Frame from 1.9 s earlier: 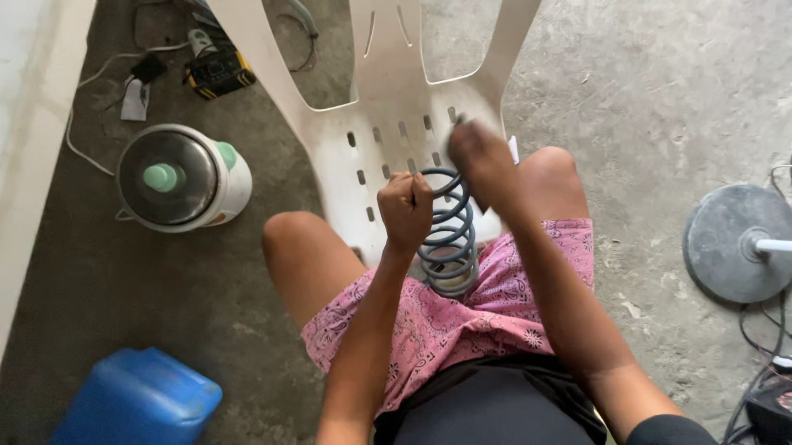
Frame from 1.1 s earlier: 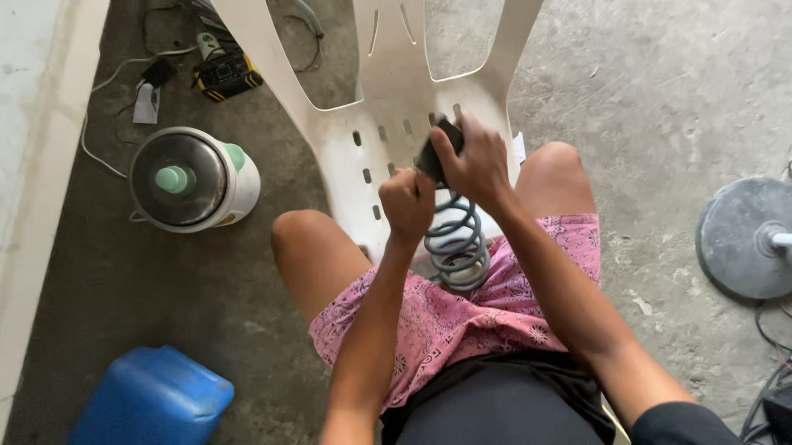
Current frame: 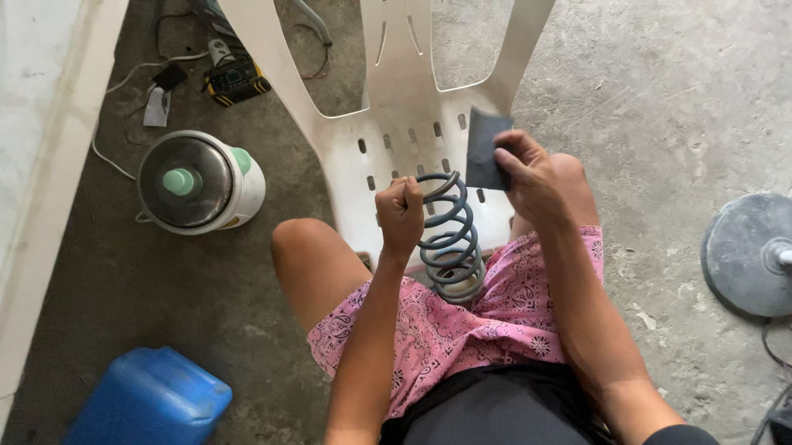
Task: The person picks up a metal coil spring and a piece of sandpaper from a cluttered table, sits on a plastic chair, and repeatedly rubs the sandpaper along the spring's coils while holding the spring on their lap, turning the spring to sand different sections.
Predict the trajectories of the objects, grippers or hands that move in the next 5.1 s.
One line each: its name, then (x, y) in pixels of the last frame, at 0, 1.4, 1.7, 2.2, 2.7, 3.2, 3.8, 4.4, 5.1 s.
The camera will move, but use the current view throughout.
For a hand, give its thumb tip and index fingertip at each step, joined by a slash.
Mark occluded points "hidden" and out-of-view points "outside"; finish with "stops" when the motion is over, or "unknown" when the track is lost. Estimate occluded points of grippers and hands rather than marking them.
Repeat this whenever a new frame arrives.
metal coil spring: (449, 239) (438, 239) (442, 238) (433, 240) (428, 240) (428, 240) (425, 238) (425, 238) (452, 243)
dark piece of sandpaper: (486, 151) (441, 163) (455, 171) (434, 171) (429, 156) (426, 155) (440, 158) (429, 146) (422, 187)
left hand: (412, 178)/(410, 208) (400, 179)/(409, 199) (403, 179)/(408, 203) (400, 179)/(406, 202) (394, 177)/(400, 201) (387, 179)/(392, 204) (387, 182)/(394, 205) (389, 176)/(399, 197) (392, 184)/(399, 203)
right hand: (495, 155)/(493, 142) (443, 199)/(438, 168) (464, 193)/(463, 171) (440, 189)/(436, 157) (431, 184)/(425, 156) (428, 195)/(426, 163) (430, 194)/(424, 163) (427, 185)/(419, 157) (424, 198)/(416, 182)

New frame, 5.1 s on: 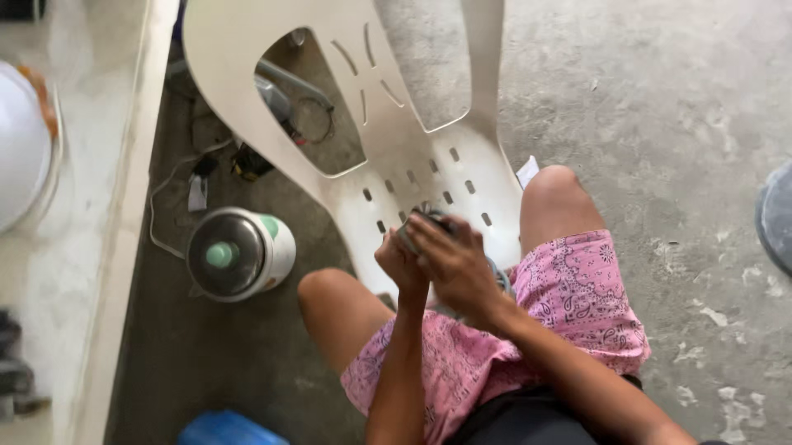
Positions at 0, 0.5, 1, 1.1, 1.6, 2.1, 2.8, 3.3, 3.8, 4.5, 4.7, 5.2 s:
metal coil spring: (468, 269) (450, 272) (461, 268) (453, 269) (458, 269) (468, 267) (465, 270) (468, 273) (466, 271) (454, 276) stops
dark piece of sandpaper: (427, 224) (429, 190) (429, 188) (433, 193) (438, 187) (460, 182) (473, 196) (463, 184) (475, 178) (445, 226) (453, 204) (447, 197)
left hand: (400, 225)/(412, 241) (400, 224)/(414, 243) (407, 223)/(422, 239) (407, 224)/(421, 242) (411, 221)/(422, 239) (415, 222)/(424, 245) (424, 232)/(428, 256) (427, 237)/(429, 258) (423, 235)/(426, 256) (422, 229)/(431, 249) (420, 230)/(426, 249) (415, 227)/(425, 247)
right hand: (431, 233)/(420, 220) (442, 223)/(428, 204) (443, 219)/(428, 201) (445, 217)/(432, 194) (450, 217)/(441, 202) (471, 194)/(462, 196) (486, 222)/(473, 194) (478, 204)/(469, 193) (482, 198)/(467, 176) (463, 240)/(448, 216) (469, 221)/(455, 202) (459, 231)/(446, 204)

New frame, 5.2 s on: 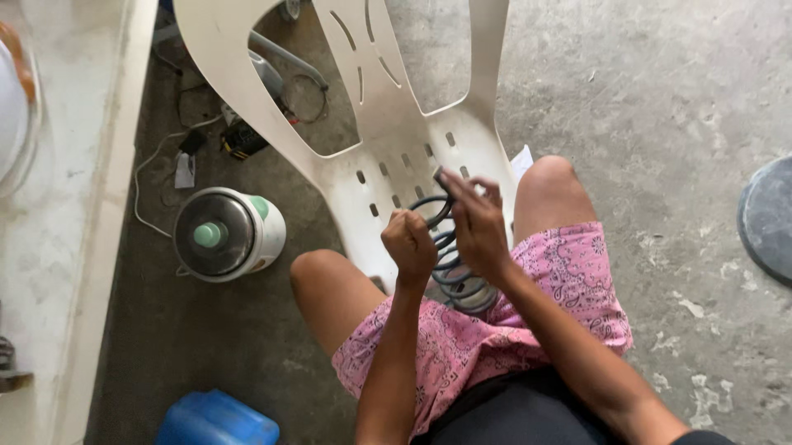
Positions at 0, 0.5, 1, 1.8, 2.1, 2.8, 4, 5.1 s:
dark piece of sandpaper: (443, 179) (444, 180) (435, 194) (436, 196) (440, 183) (427, 212) (442, 180) (478, 185)
right hand: (453, 214)/(442, 186) (458, 207)/(446, 182) (446, 224)/(433, 198) (447, 222)/(433, 198) (456, 205)/(441, 183) (454, 205)/(441, 186) (452, 211)/(437, 187) (477, 211)/(473, 179)

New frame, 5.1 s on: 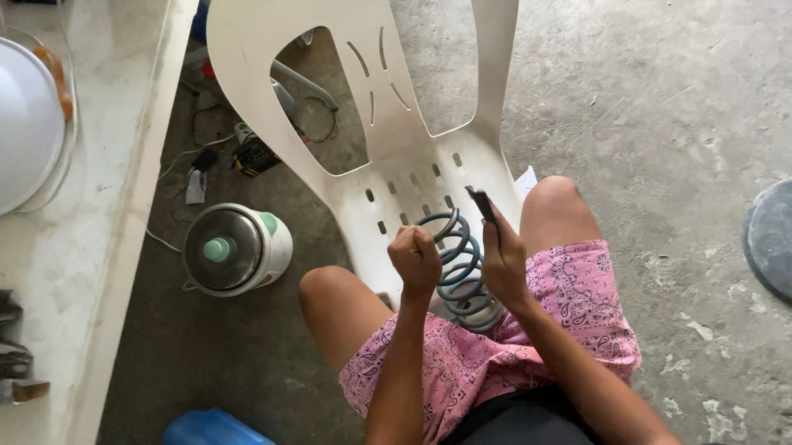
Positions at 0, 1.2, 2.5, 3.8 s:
metal coil spring: (460, 269) (444, 275) (445, 283) (452, 272)
dark piece of sandpaper: (483, 205) (440, 213) (420, 195) (413, 223)
left hand: (418, 226)/(424, 247) (414, 222)/(420, 241) (398, 228)/(407, 246) (388, 236)/(395, 256)
right hand: (483, 231)/(478, 200) (446, 231)/(444, 198) (429, 234)/(427, 205) (426, 255)/(418, 220)

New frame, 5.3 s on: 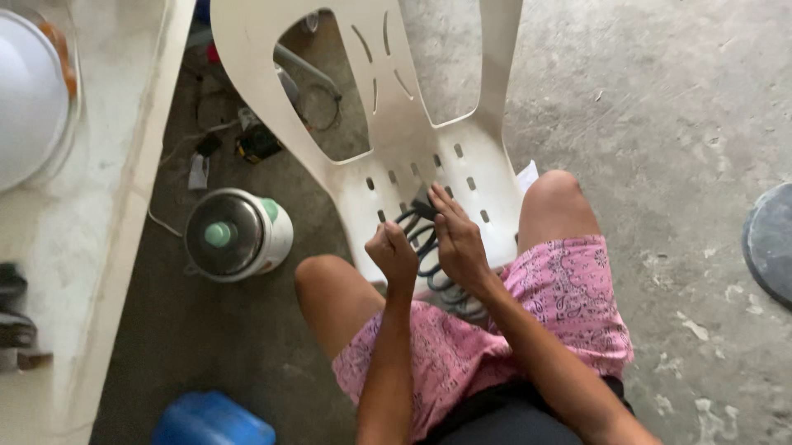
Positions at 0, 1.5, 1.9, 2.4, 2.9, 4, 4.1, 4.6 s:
metal coil spring: (434, 262) (451, 263) (450, 256) (442, 262) (446, 262) stops
dark piece of sandpaper: (424, 204) (321, 360) (456, 180) (435, 190) (451, 187) (443, 208) (458, 186) (450, 195)
left hand: (389, 221)/(396, 241) (393, 219)/(402, 241) (399, 214)/(407, 236) (397, 216)/(406, 240) (396, 219)/(401, 237) (405, 215)/(413, 235) (404, 214)/(411, 237) (412, 217)/(413, 206)
right hand: (447, 216)/(440, 193) (364, 423)/(305, 413) (456, 199)/(452, 174) (442, 218)/(434, 199) (441, 203)/(431, 194) (439, 232)/(425, 219) (445, 218)/(434, 203) (443, 228)/(434, 209)

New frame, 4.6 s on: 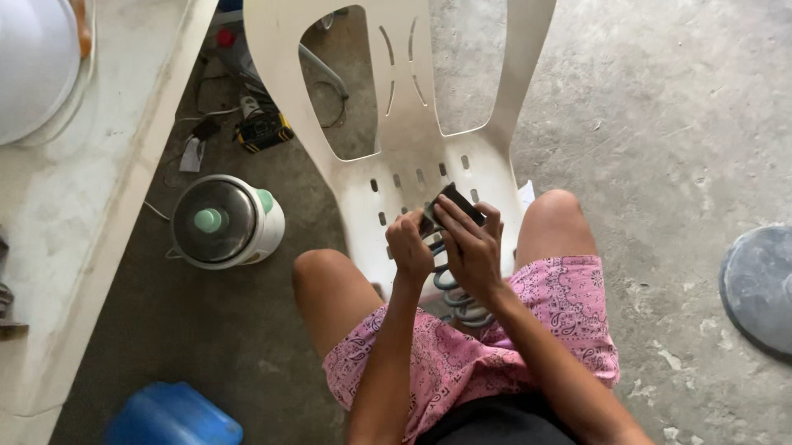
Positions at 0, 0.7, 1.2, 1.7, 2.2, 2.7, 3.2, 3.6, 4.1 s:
metal coil spring: (447, 274) (451, 277) (448, 278) (448, 279) (449, 272) (457, 263) (458, 268) (461, 258) (460, 258)
dark piece of sandpaper: (458, 204) (462, 210) (461, 215) (460, 210) (461, 205) (476, 189) (484, 182) (473, 197) (442, 187)
left hand: (414, 222)/(417, 211) (418, 209)/(434, 223) (418, 215)/(436, 224) (426, 219)/(431, 215) (416, 211)/(431, 223) (414, 212)/(429, 230) (425, 215)/(438, 214) (420, 203)/(423, 219) (414, 207)/(424, 213)
right hand: (447, 235)/(440, 216) (450, 236)/(440, 218) (448, 235)/(443, 215) (452, 231)/(446, 229) (450, 229)/(442, 208) (460, 207)/(452, 193) (491, 201)/(484, 182) (478, 204)/(473, 188) (451, 214)/(440, 192)

